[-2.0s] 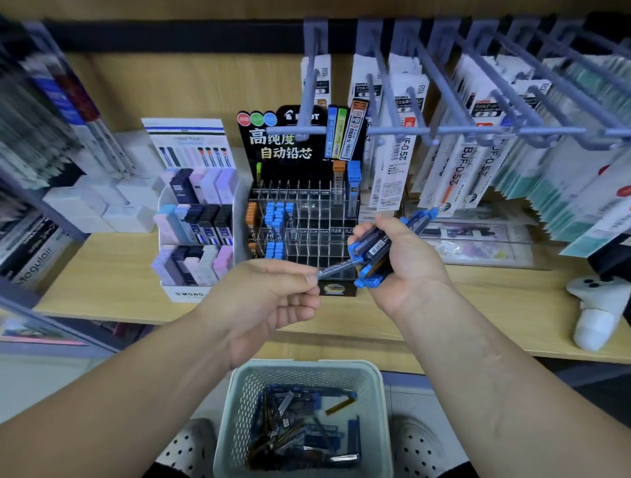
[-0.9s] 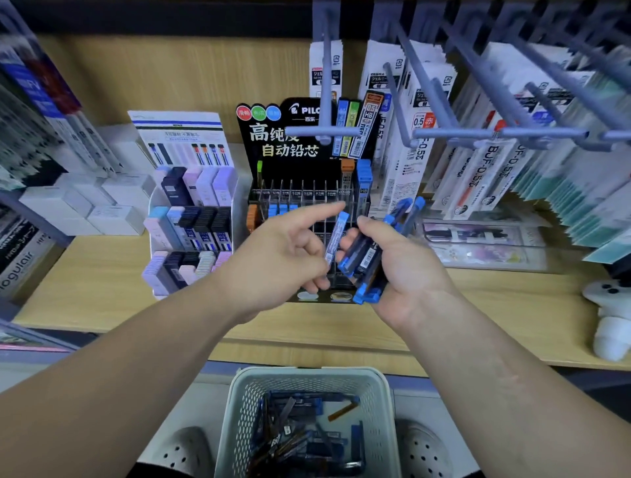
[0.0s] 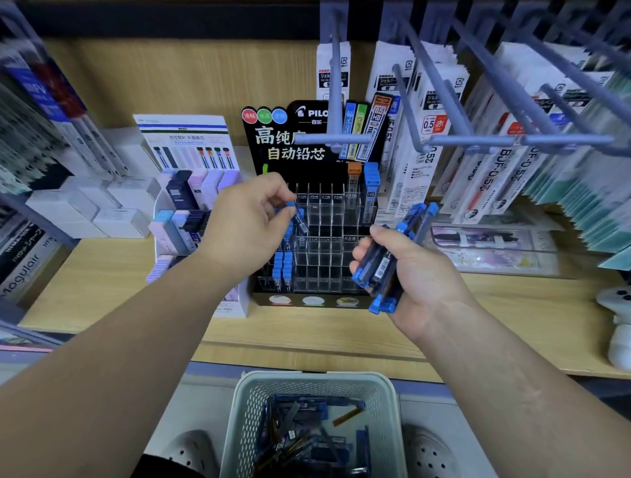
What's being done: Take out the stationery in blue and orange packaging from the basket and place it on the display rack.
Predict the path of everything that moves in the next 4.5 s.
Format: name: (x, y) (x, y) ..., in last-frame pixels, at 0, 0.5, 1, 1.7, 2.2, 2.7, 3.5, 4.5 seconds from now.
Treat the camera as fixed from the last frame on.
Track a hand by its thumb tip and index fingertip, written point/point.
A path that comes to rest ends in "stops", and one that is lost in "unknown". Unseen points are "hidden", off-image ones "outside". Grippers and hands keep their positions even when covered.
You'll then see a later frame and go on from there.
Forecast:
bunch of pencil lead cases: (389, 260) (389, 261) (368, 271) (387, 261) (407, 272) (429, 280) (428, 279) (426, 289)
blue-capped lead case: hidden hidden hidden (362, 255) (381, 249) (365, 214) (368, 221) (359, 203)
left hand: (289, 209)/(291, 205) (296, 216)/(303, 214) (349, 235)/(345, 221) (340, 261)/(346, 275) (367, 256)/(378, 245) (354, 199)/(358, 188) (361, 217)/(361, 212) (345, 184)/(351, 171)
right hand: (365, 229)/(367, 233) (364, 229)/(366, 232) (339, 237)/(333, 244) (370, 223)/(360, 232) (386, 232)/(375, 245) (403, 240)/(397, 249) (393, 240)/(390, 251) (381, 254)/(382, 253)

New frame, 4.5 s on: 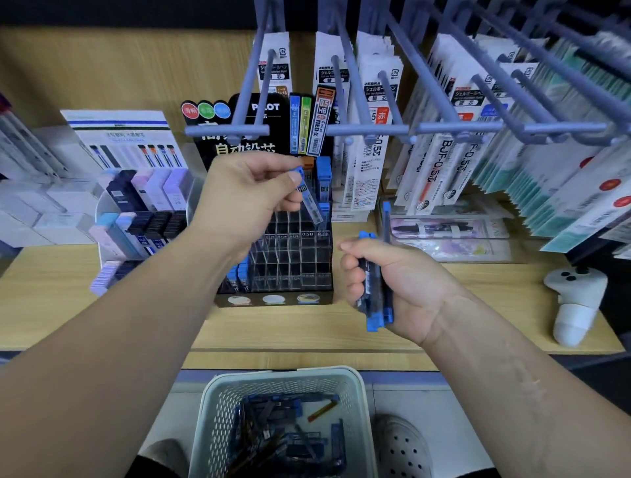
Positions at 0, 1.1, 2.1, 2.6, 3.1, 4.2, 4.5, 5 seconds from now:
bunch of pencil lead cases: (376, 281) (394, 258) (358, 262) (310, 280) (322, 276) (340, 272) (325, 278) (314, 290)
blue-capped lead case: (309, 198) (325, 212) hidden hidden hidden hidden hidden hidden
blue-capped lead case: hidden hidden (320, 256) (248, 273) (236, 225) (254, 227) hidden hidden
left hand: (295, 179)/(299, 166) (361, 236)/(352, 252) (308, 279)/(321, 241) (253, 256)/(269, 238) (234, 213)/(228, 201) (255, 225)/(254, 214) (276, 214)/(280, 213) (297, 236)/(292, 243)
right hand: (331, 248)/(332, 247) (383, 208)/(375, 217) (339, 219)/(333, 220) (279, 240)/(272, 241) (297, 236)/(287, 240) (313, 232)/(303, 235) (292, 240)/(279, 241) (274, 259)/(274, 267)

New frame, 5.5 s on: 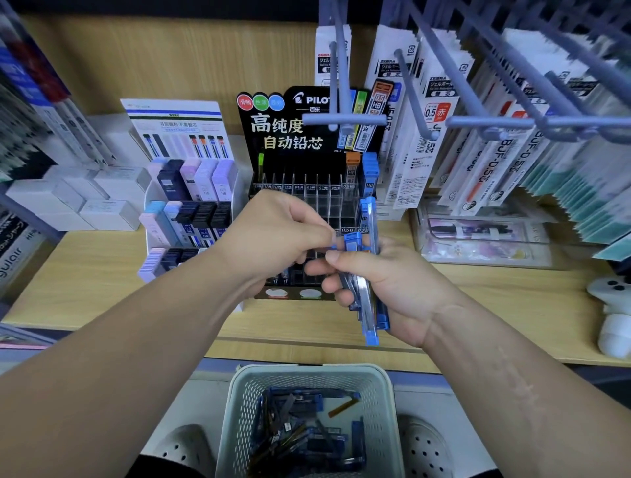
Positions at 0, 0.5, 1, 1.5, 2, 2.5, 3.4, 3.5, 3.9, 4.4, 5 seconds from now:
bunch of pencil lead cases: (365, 288) (372, 284) (380, 276) (388, 275) (392, 264) (398, 272) (374, 278) (371, 278) (376, 279) (372, 288) (384, 295)
blue-capped lead case: (341, 268) (351, 276) (296, 206) (298, 222) hidden hidden hidden hidden hidden hidden hidden
blue-capped lead case: hidden hidden hidden hidden hidden (377, 251) (283, 230) (288, 231) (296, 236) hidden hidden
orange lead case: hidden hidden hidden hidden (388, 272) (391, 273) (368, 291) (365, 293) (370, 292) (373, 303) (386, 300)
left hand: (329, 239)/(332, 243) (334, 237)/(326, 246) (277, 177)/(281, 183) (299, 210)/(298, 213) (337, 218)/(318, 229) (362, 262)/(370, 255) (275, 207)/(271, 203) (282, 212)/(280, 207) (297, 225)/(294, 224) (340, 219)/(345, 227) (334, 217)/(342, 229)
right hand: (323, 259)/(318, 254) (334, 249)/(325, 229) (354, 243)/(342, 234) (357, 241)/(347, 233) (377, 211)/(370, 217) (393, 206)/(389, 230) (343, 224)/(342, 245) (340, 225)/(340, 246) (344, 225)/(343, 246) (322, 251)/(320, 256) (340, 234)/(319, 248)

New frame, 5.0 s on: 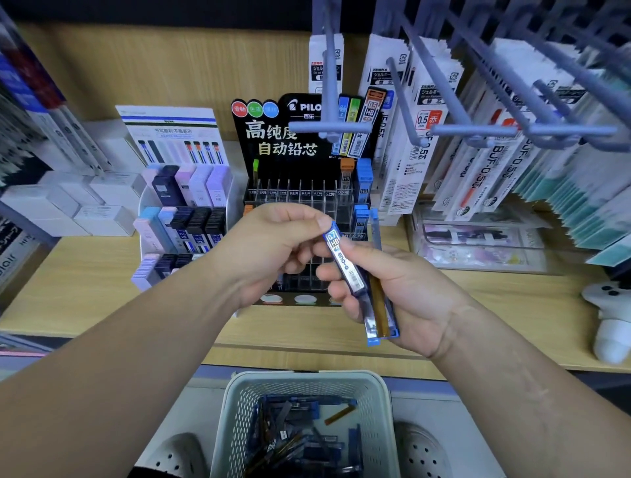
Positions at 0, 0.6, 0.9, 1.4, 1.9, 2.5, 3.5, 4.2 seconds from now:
bunch of pencil lead cases: (378, 301) (424, 294) (444, 299) (467, 301) (440, 315) (402, 366) (357, 305) (386, 300)
blue-capped lead case: (344, 259) (343, 206) (364, 227) (364, 219) hidden hidden hidden hidden
blue-capped lead case: hidden hidden hidden hidden (416, 284) (368, 333) (281, 243) (292, 262)
blue-capped lead case: hidden hidden hidden hidden hidden hidden (366, 239) (401, 237)
orange lead case: (380, 306) (417, 300) (437, 304) (462, 305) (437, 322) (400, 377) (358, 314) (385, 307)
left hand: (328, 223)/(335, 234) (324, 181)/(330, 184) (362, 206)/(366, 211) (360, 218)/(366, 211) (404, 241)/(409, 260) (353, 290)/(365, 311) (261, 220)/(264, 210) (286, 250)/(290, 250)
right hand: (333, 240)/(312, 253) (397, 244)/(382, 249) (414, 247)/(395, 250) (441, 243)/(422, 245) (397, 260)/(390, 259) (345, 308)/(321, 303) (318, 256)/(314, 243) (354, 250)/(341, 241)

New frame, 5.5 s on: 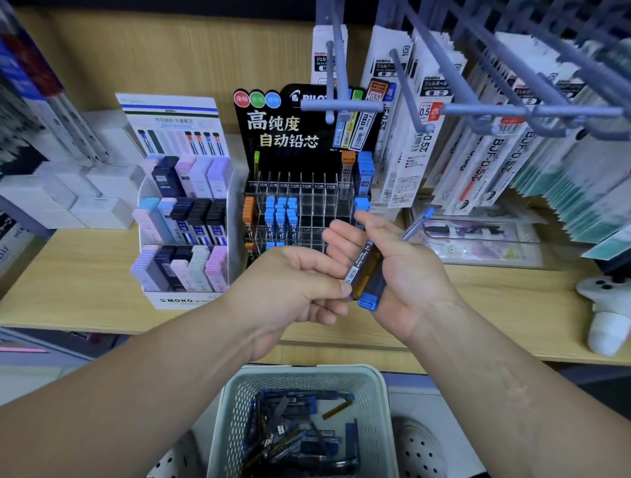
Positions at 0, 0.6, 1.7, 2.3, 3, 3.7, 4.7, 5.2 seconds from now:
bunch of pencil lead cases: (371, 275) (373, 273) (366, 311) (382, 301) (380, 284) (360, 293) (382, 313) (385, 328)
blue-capped lead case: (359, 262) (356, 238) (313, 277) (282, 253) (294, 251) hidden hidden hidden
blue-capped lead case: hidden hidden hidden hidden (369, 264) (346, 267) (293, 258) (291, 253)
blue-capped lead case: (416, 227) (415, 220) (360, 237) (392, 232) (418, 233) (400, 233) (395, 233) (362, 240)
orange lead case: (365, 274) (358, 264) (363, 328) (373, 314) (372, 283) (355, 292) (375, 320) (369, 338)
left hand: (347, 292)/(350, 283) (341, 260)/(346, 254) (320, 246)/(318, 246) (283, 239)/(288, 233) (294, 250)/(289, 247) (347, 298)/(344, 279) (292, 242)/(286, 247) (300, 253)/(289, 247)
right hand: (364, 220)/(349, 212) (360, 215)/(348, 207) (317, 262)/(320, 273) (346, 248)/(332, 249) (372, 223)/(340, 239) (351, 227)/(318, 243) (352, 240)/(335, 254) (326, 263)/(318, 276)

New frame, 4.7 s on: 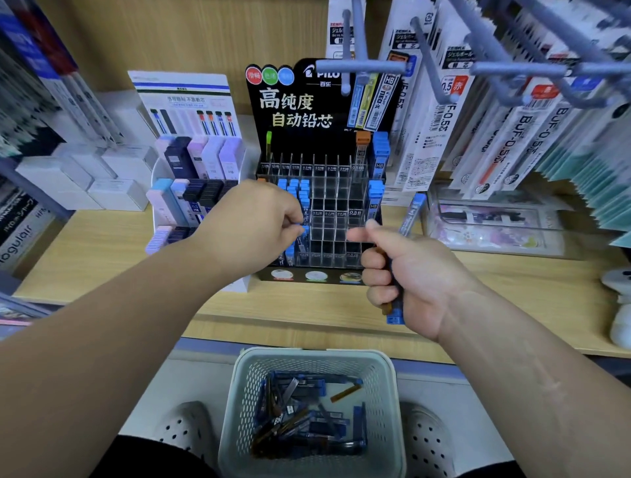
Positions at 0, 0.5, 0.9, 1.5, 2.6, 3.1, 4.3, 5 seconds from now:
bunch of pencil lead cases: (394, 298) (397, 312) (382, 336) (397, 309) (395, 268) (384, 258) hidden hidden
blue-capped lead case: (410, 217) (376, 223) (345, 242) (316, 230) (300, 240) hidden hidden hidden
orange lead case: (386, 305) (380, 322) (374, 338) hidden (388, 263) (375, 252) (295, 213) (262, 229)
left hand: (304, 225)/(298, 230) (311, 236)/(300, 230) (328, 219)/(336, 214) (290, 213)/(292, 213) (301, 238)/(306, 239) (365, 273)/(361, 269) (227, 241)/(218, 221) (187, 242)/(175, 200)
right hand: (365, 224)/(347, 238) (338, 246)/(330, 258) (307, 271)/(302, 288) (339, 230)/(339, 248) (402, 196)/(357, 219) (383, 223)/(369, 198) (300, 198)/(311, 191) (268, 218)/(266, 216)

